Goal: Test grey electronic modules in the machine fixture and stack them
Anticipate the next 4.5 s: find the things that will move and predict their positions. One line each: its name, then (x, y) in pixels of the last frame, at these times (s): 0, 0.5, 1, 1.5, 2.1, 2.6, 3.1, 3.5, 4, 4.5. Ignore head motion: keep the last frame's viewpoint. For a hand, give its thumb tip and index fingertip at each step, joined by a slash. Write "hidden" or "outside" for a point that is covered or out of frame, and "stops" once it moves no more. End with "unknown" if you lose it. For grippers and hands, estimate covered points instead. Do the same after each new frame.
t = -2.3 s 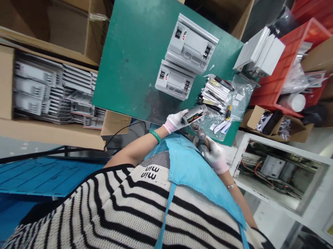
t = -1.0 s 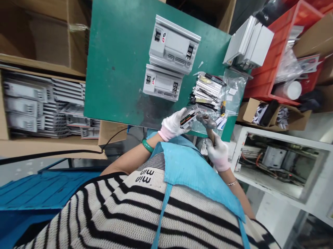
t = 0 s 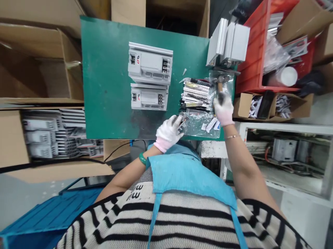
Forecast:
grey electronic module: (180, 122) (164, 129) (162, 132) (151, 134) (153, 136) (155, 136) (158, 135) (163, 134) (168, 135) (170, 135)
left hand: (181, 133)/(181, 116) (155, 130)/(148, 118) (145, 131)/(148, 125) (134, 134)/(136, 130) (138, 135)/(138, 130) (139, 135)/(140, 129) (142, 133)/(143, 129) (147, 129)/(150, 126) (153, 130)/(156, 125) (155, 130)/(156, 123)
right hand: (215, 100)/(219, 94) (194, 136)/(201, 124) (181, 151)/(181, 135) (186, 121)/(186, 119) (183, 128)/(187, 122) (186, 125)/(185, 121) (185, 124)/(186, 123) (189, 132)/(187, 132) (188, 138)/(186, 135) (189, 136)/(189, 135)

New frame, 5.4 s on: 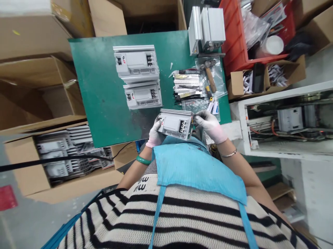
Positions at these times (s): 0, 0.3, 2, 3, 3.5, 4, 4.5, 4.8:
grey electronic module: (176, 124) (178, 123) (219, 140) (200, 124) (200, 124) (212, 128) (217, 131) (220, 134)
left hand: (161, 120)/(162, 114) (163, 119)/(164, 112) (212, 145)/(207, 113) (187, 117)/(188, 106) (189, 118)/(188, 108) (204, 124)/(200, 104) (216, 133)/(207, 111) (216, 137)/(211, 117)
right hand: (194, 117)/(196, 117) (195, 117)/(199, 116) (227, 147)/(222, 138) (227, 128)/(220, 123) (223, 127)/(216, 125) (238, 137)/(236, 129) (212, 135)/(212, 125) (212, 139)/(217, 130)

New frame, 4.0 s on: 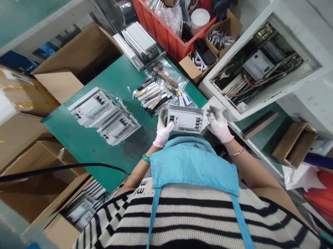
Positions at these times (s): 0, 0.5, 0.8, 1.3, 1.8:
grey electronic module: (185, 120) (195, 118) (200, 119) (212, 108) (213, 106)
left hand: (173, 122)/(164, 107) (190, 122)/(177, 107) (193, 126)/(185, 109) (161, 130)/(159, 133) (160, 130)/(159, 134)
right hand: (209, 114)/(209, 107) (195, 124)/(189, 115) (197, 126)/(196, 116) (209, 116)/(215, 101) (208, 113)/(216, 98)

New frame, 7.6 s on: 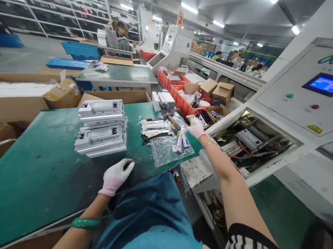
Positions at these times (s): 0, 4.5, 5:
right hand: (185, 125)/(187, 119) (206, 119)/(209, 113) (205, 120)/(211, 113)

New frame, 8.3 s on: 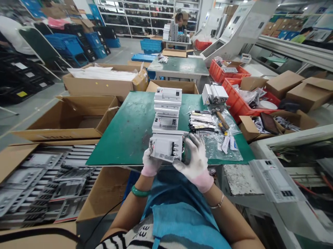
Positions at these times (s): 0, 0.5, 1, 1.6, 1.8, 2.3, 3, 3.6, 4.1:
grey electronic module: (166, 147) (163, 142) (159, 128) (163, 119) stops
left hand: (151, 145)/(158, 140) (149, 145)/(150, 136) (146, 137)/(144, 132) (156, 142)/(156, 140) (158, 142)/(157, 140) (163, 146)/(159, 138) (145, 150)/(137, 142) (122, 137)/(112, 132) (113, 142)/(100, 143)
right hand: (172, 163)/(185, 138) (162, 157)/(158, 142) (162, 140)/(154, 122) (163, 129)/(159, 113) (170, 133)/(167, 131) (179, 143)/(177, 143) stops

